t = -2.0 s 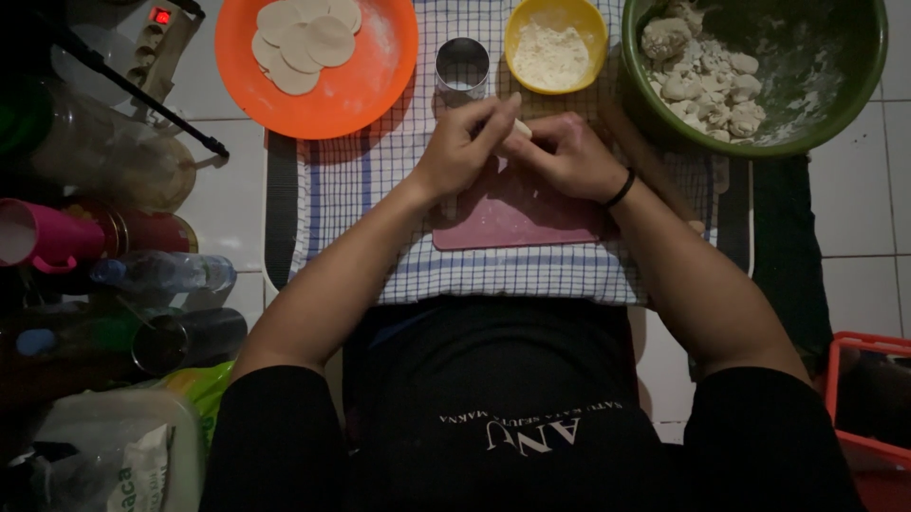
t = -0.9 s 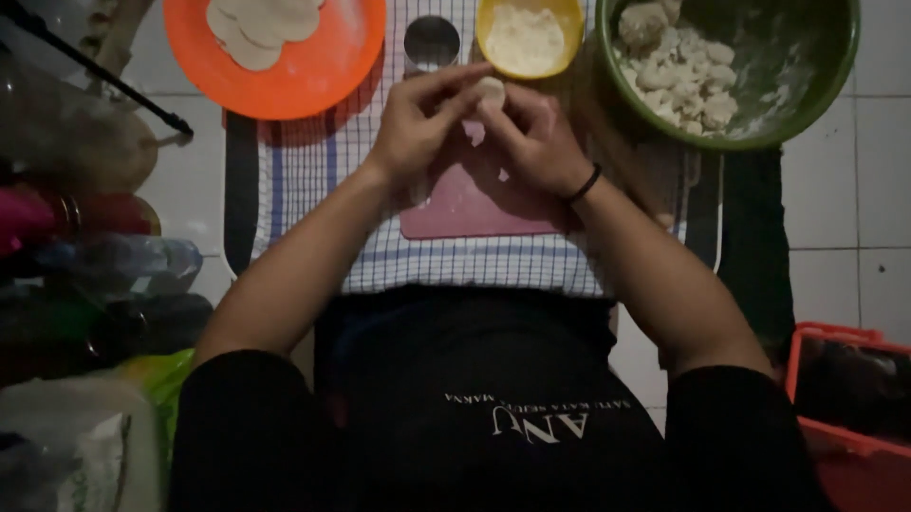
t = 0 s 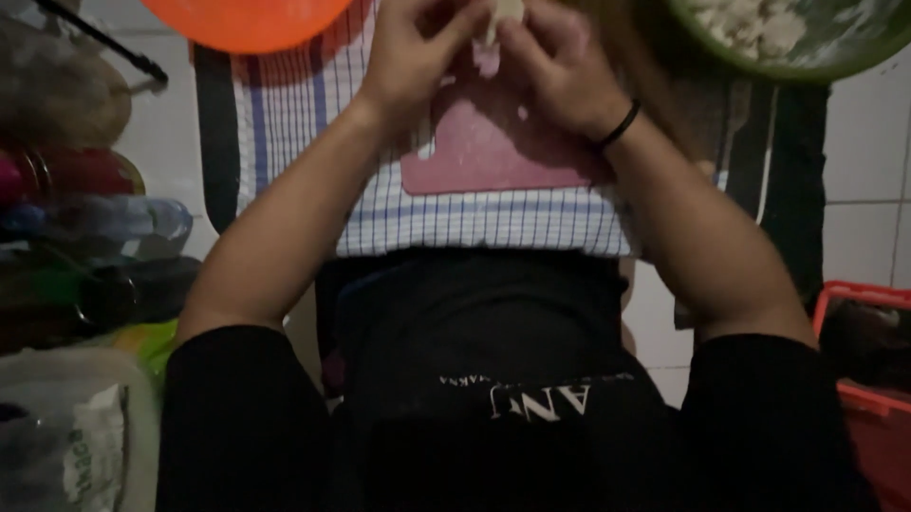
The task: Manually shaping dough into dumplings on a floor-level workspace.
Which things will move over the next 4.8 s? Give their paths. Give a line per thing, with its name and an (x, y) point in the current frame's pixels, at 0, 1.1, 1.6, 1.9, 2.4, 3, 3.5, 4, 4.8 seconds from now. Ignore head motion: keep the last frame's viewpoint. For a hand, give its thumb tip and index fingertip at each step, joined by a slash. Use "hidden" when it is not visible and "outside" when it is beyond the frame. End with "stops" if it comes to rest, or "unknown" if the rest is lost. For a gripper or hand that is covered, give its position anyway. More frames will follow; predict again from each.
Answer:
small pale dough disc: (507, 11) (488, 36) stops
left hand: (485, 11)/(493, 12) (478, 13)/(481, 28) (479, 11)/(482, 25) (481, 13)/(484, 28) stops

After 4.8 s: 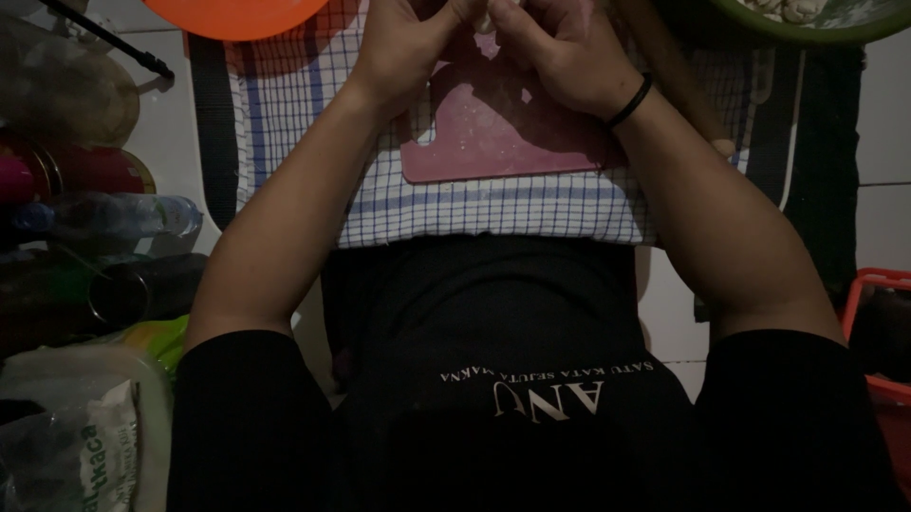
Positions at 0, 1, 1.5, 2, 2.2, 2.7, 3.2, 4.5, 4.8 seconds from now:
small pale dough disc: (485, 18) (486, 19) (486, 19) outside stops
left hand: outside/(487, 11) outside/(488, 7) outside/(483, 10) outside outside outside outside/(489, 0) (484, 1)/outside (486, 2)/outside

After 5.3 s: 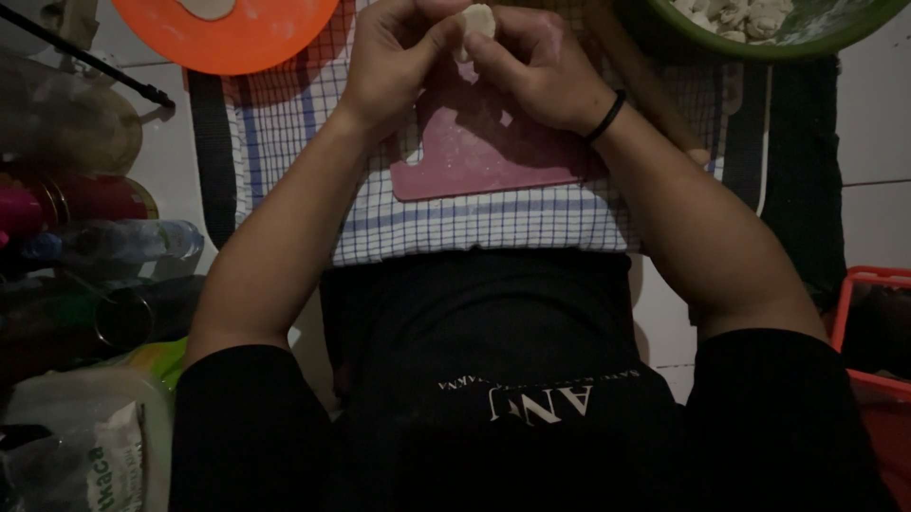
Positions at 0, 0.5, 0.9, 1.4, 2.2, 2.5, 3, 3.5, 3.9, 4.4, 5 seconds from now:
small pale dough disc: (478, 23) (476, 40) (478, 37) (481, 46) (479, 52) (477, 52) (476, 53) (477, 53) (479, 49) (474, 28) outside
left hand: (464, 26)/(471, 17) (466, 33)/(471, 38) (462, 24)/(472, 26) (468, 34)/(470, 39) (468, 40)/(470, 40) (466, 38)/(465, 43) (465, 41)/(467, 42) (465, 38)/(467, 39) (469, 39)/(474, 32) (467, 5)/(467, 14) outside
right hand: (472, 45)/(462, 54) (467, 63)/(462, 66) (462, 57)/(463, 77) (458, 69)/(463, 81) (456, 74)/(456, 83) (458, 78)/(463, 86) (458, 79)/(470, 90) (458, 78)/(468, 89) (458, 72)/(471, 98) (460, 54)/(472, 70) (347, 7)/(368, 31)

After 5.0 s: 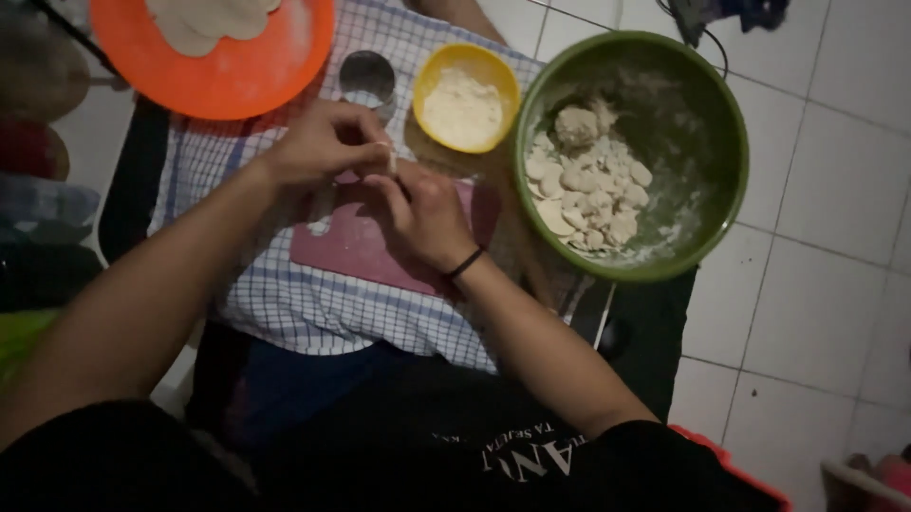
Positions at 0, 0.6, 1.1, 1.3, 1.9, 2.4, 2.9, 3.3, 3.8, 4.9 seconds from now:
small pale dough disc: (390, 158) (435, 164) (417, 153) (407, 162) (427, 159) (508, 196) (488, 209) (484, 205) (488, 206) (480, 210)
left hand: (400, 158)/(389, 156) (435, 173)/(432, 171) (428, 169)/(424, 168) (408, 169)/(406, 182) (440, 164)/(425, 200) (514, 196)/(489, 241) (500, 195)/(486, 241) (480, 188)/(480, 198) (492, 205)/(491, 204) (487, 194)/(488, 182)
right hand: (368, 180)/(382, 191) (424, 181)/(441, 189) (410, 181)/(409, 184) (407, 182)/(405, 182) (420, 181)/(436, 201) (494, 222)/(511, 230) (472, 229)/(492, 244) (470, 224)/(495, 248) (478, 223)/(499, 238) (465, 241)/(483, 231)

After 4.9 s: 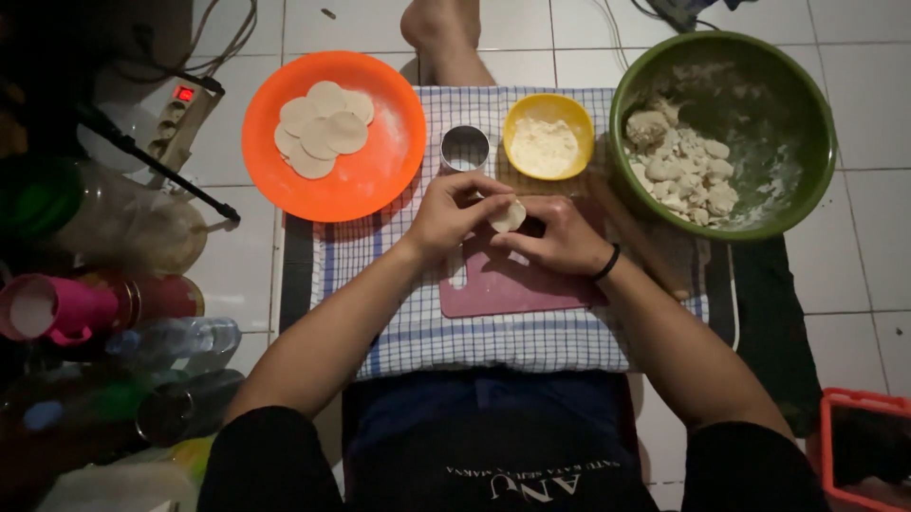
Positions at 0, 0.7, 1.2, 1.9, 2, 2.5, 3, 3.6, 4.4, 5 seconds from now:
left hand: (516, 200)/(516, 189) (511, 206)/(510, 187) (507, 197)/(505, 188) (511, 195)/(526, 179) (509, 194)/(522, 172) (506, 199)/(528, 174) (516, 215)/(517, 219) (520, 209)/(509, 222) (514, 196)/(495, 234) (518, 205)/(495, 248)
right hand: (494, 243)/(510, 235) (507, 227)/(515, 244) (507, 224)/(517, 240) (503, 230)/(523, 243) (506, 220)/(522, 245) (506, 225)/(520, 241) (503, 240)/(518, 249) (496, 238)/(519, 250) (504, 241)/(521, 251) (506, 232)/(529, 253)

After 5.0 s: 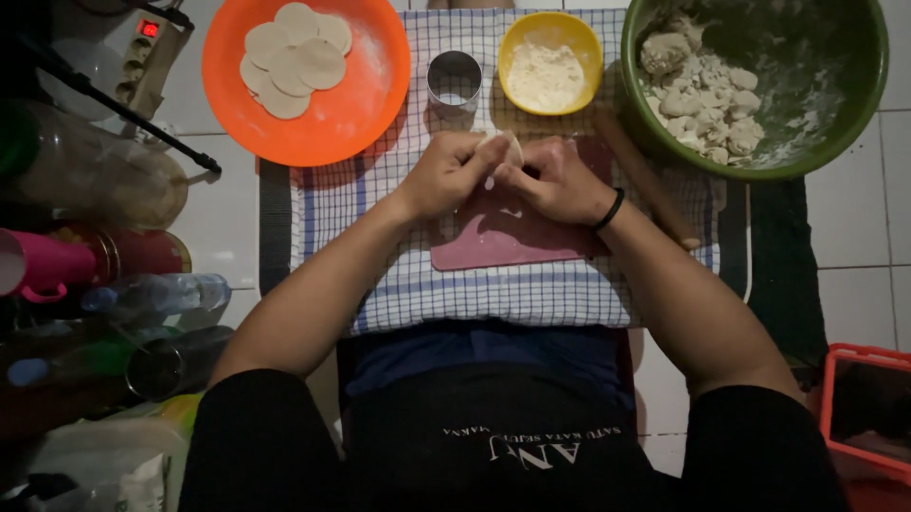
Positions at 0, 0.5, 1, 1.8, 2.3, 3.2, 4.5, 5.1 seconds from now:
left hand: (509, 139)/(484, 188) (503, 143)/(479, 185) (496, 128)/(472, 179) (505, 143)/(491, 190) (500, 131)/(489, 182) (501, 131)/(506, 140) stops
right hand: (496, 172)/(522, 196) (494, 165)/(523, 195) (502, 155)/(531, 195) (496, 171)/(515, 192) (492, 167)/(514, 196) (497, 156)/(519, 190) (496, 163)/(514, 189) (500, 164)/(520, 187)

